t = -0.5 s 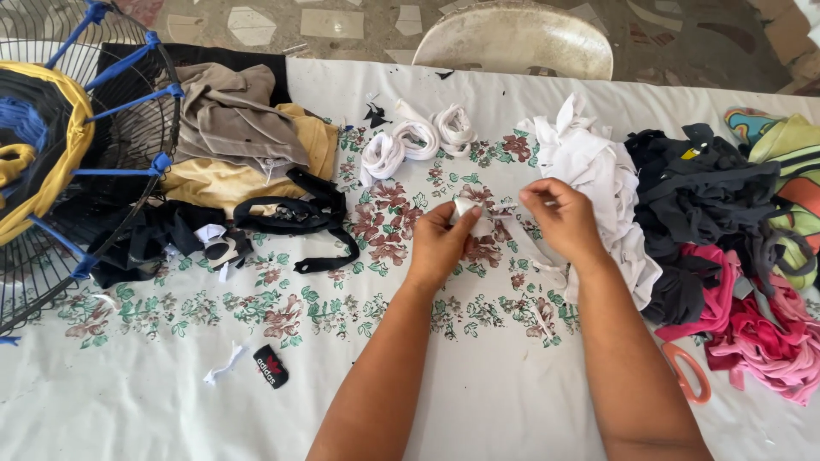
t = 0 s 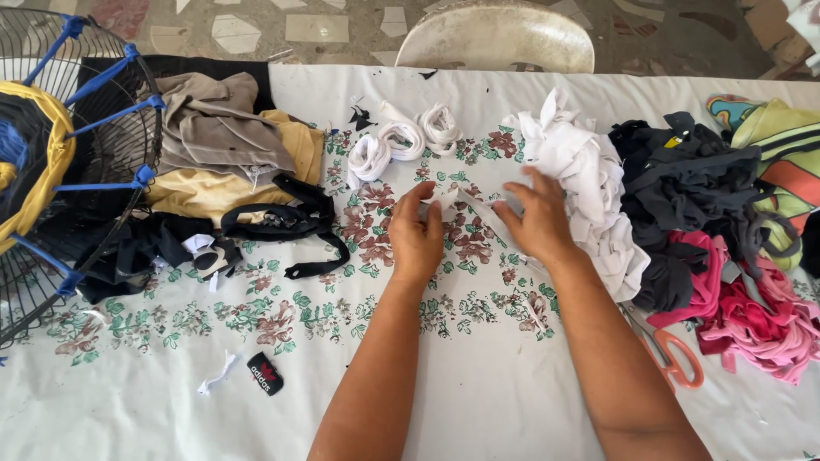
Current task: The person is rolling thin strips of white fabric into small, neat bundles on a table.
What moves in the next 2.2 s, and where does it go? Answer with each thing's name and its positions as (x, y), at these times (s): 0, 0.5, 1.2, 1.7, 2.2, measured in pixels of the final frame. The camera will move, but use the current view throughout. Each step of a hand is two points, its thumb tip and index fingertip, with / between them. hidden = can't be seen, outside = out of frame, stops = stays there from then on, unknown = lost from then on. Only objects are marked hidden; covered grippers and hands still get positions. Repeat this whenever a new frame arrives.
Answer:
white fabric strip: (477, 211) (479, 213) (448, 221) (486, 218) (483, 221)
left hand: (438, 204)/(433, 185) (459, 216)/(455, 200) (422, 195)/(405, 164) (473, 222)/(468, 196) (464, 212)/(446, 180)
right hand: (493, 214)/(501, 195) (522, 200)/(535, 188) (467, 263)/(450, 257) (515, 182)/(507, 162) (474, 246)/(472, 198)

